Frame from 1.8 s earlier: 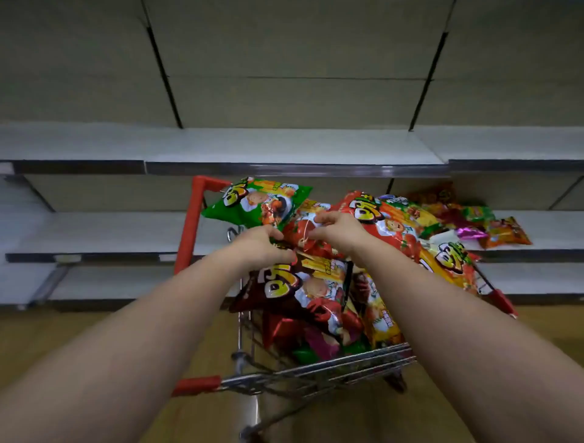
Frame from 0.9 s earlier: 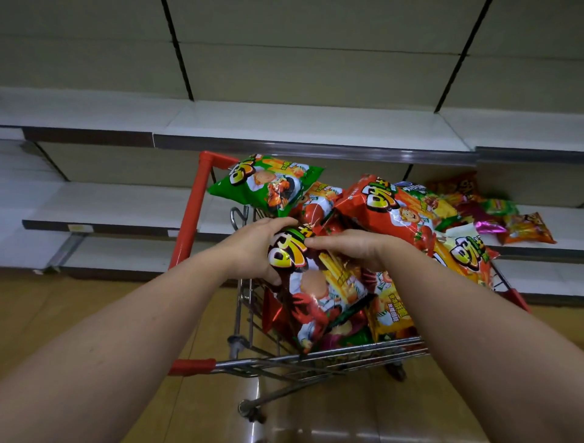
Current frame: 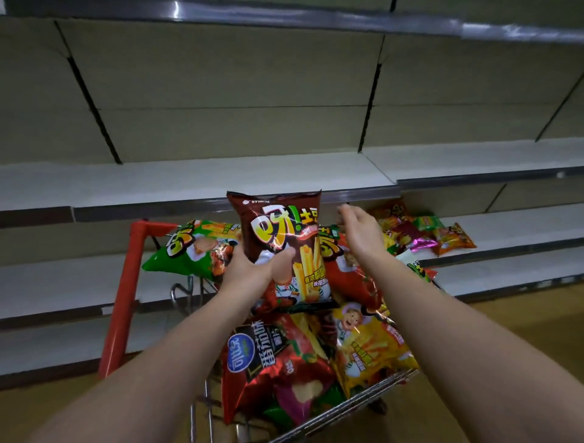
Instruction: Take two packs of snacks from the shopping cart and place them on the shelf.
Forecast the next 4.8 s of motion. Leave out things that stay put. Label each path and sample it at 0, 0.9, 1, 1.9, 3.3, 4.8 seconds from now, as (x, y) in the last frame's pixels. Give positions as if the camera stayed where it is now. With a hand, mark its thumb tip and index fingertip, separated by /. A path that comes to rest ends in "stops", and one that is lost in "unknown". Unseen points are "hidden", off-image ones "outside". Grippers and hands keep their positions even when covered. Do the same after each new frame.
dark brown potato stick bag: (285, 249) (285, 269) (284, 269) (331, 188) outside outside
red potato stick bag: (347, 268) (348, 278) (349, 278) (411, 199) outside outside
left hand: (297, 243)/(260, 239) (296, 259)/(258, 252) (295, 258)/(259, 253) (349, 172)/(310, 174) outside outside
right hand: (340, 206)/(337, 210) (317, 257)/(341, 238) (318, 259)/(344, 241) (377, 169)/(413, 177) outside outside

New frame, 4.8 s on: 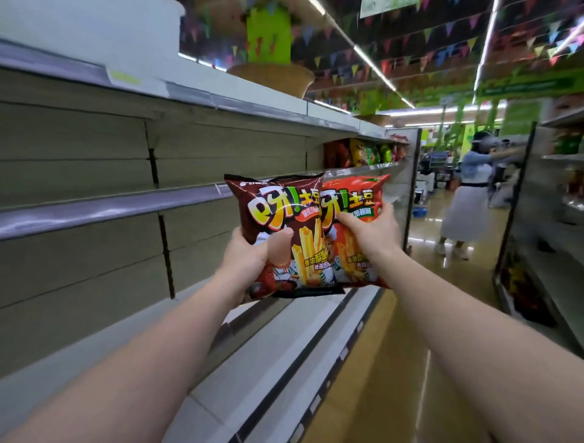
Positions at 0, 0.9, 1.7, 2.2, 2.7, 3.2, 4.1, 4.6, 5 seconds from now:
dark brown potato stick bag: (286, 236) (321, 177) (335, 157) (332, 153) (343, 153) (353, 156) (352, 156) (345, 155) (343, 155)
red potato stick bag: (352, 232) (353, 179) (348, 159) (338, 158) (341, 159) (342, 158) (329, 154) (346, 154) hidden
left hand: (293, 228)/(271, 224) (325, 171)/(314, 171) (339, 148)/(331, 157) (330, 142)/(331, 153) (340, 145)/(341, 154) (351, 150)/(349, 158) (350, 151)/(349, 157) (344, 151)/(340, 157) (345, 148)/(341, 155)
right hand: (338, 209)/(366, 201) (348, 166)/(362, 163) (345, 145)/(347, 153) (333, 145)/(333, 150) (337, 148)/(335, 152) (339, 145)/(336, 151) (329, 150)/(325, 151) (344, 147)/(341, 152) (340, 151)/(337, 154)

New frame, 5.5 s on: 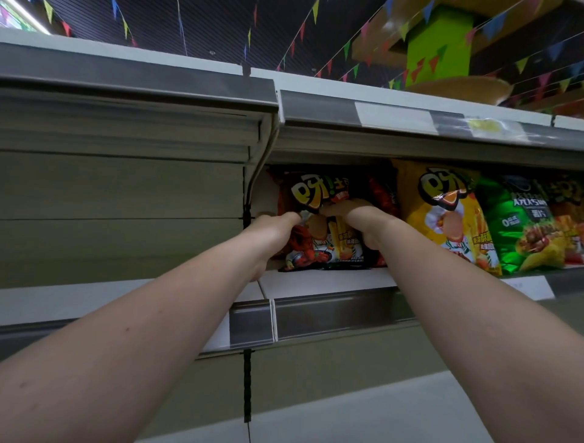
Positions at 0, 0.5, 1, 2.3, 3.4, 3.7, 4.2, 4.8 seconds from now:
left hand: (299, 212)/(280, 220) (247, 211)/(229, 216) outside unknown
right hand: (315, 206)/(331, 205) (269, 204)/(276, 196) (29, 224)/(46, 204) unknown

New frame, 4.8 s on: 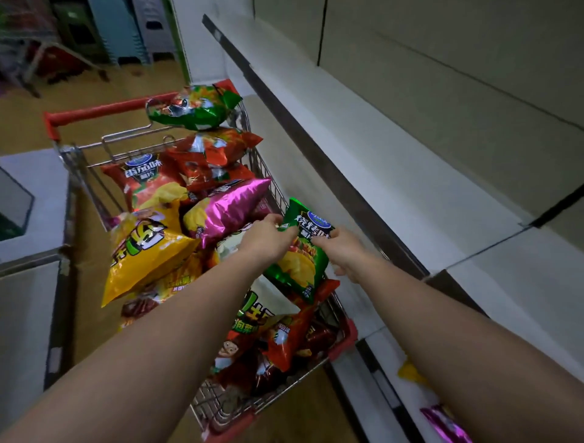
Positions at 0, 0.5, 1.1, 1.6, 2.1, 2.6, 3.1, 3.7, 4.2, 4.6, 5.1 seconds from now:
green barbecue chip bag: (302, 248) (304, 251) (285, 221) (105, 237) (11, 242) (42, 238) (115, 241) (141, 243) (143, 239) (149, 238) (355, 300)
yellow potato stick bag: (148, 245) (148, 245) (148, 245) (146, 247) (145, 248) (185, 231) (231, 258) (238, 269) (245, 263) (266, 266) (549, 377)
left hand: (296, 222)/(282, 216) (292, 219)/(275, 224) (287, 194)/(275, 215) (107, 211)/(100, 225) outside/(3, 227) outside/(56, 213) (98, 243)/(118, 227) (131, 242)/(144, 223) (136, 240)/(143, 224) (136, 253)/(141, 212) (381, 298)/(338, 230)
right hand: (310, 237)/(316, 246) (309, 233)/(318, 247) (293, 199)/(299, 194) (119, 183)/(132, 178) (119, 244)/(174, 221) (189, 206)/(193, 209) (205, 192)/(200, 167) (214, 262)/(279, 248) (224, 242)/(246, 246) (240, 236)/(272, 242) (551, 330)/(537, 288)

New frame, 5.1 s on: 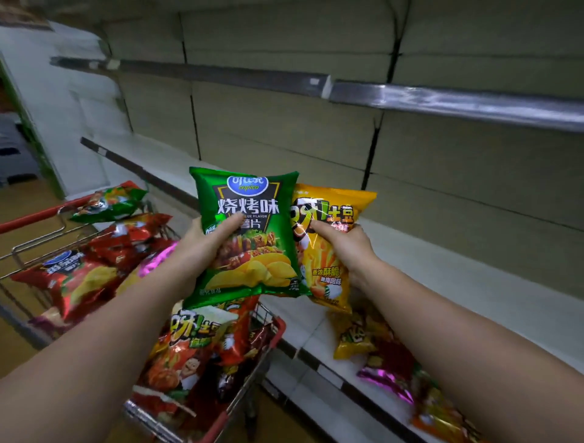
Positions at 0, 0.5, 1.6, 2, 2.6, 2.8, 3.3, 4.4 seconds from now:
green barbecue chip bag: (248, 237) (397, 218) hidden hidden hidden hidden hidden hidden
yellow potato stick bag: (327, 245) (506, 267) hidden hidden hidden hidden hidden hidden
left hand: (247, 216)/(235, 218) (402, 212)/(390, 198) unknown
right hand: (306, 220)/(320, 222) (491, 230)/(515, 238) unknown

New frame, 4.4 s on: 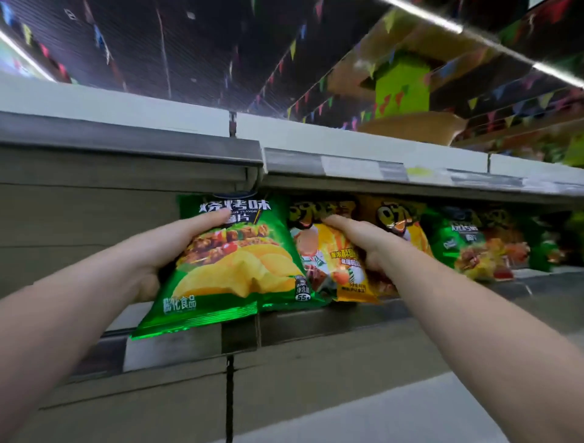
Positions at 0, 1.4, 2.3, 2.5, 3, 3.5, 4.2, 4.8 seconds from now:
green barbecue chip bag: (233, 260) (165, 249) (178, 239) (178, 237) (171, 238) (164, 237) hidden hidden
yellow potato stick bag: (332, 248) (274, 244) (274, 244) (274, 244) (274, 244) (274, 244) hidden hidden
left hand: (240, 217)/(243, 256) (157, 224)/(157, 245) (166, 231)/(152, 217) (168, 234)/(155, 218) (148, 229)/(137, 214) outside unknown
right hand: (317, 220)/(323, 236) (180, 234)/(190, 247) (181, 235)/(203, 241) (177, 241)/(210, 235) (185, 235)/(217, 229) (3, 258)/(25, 245) unknown

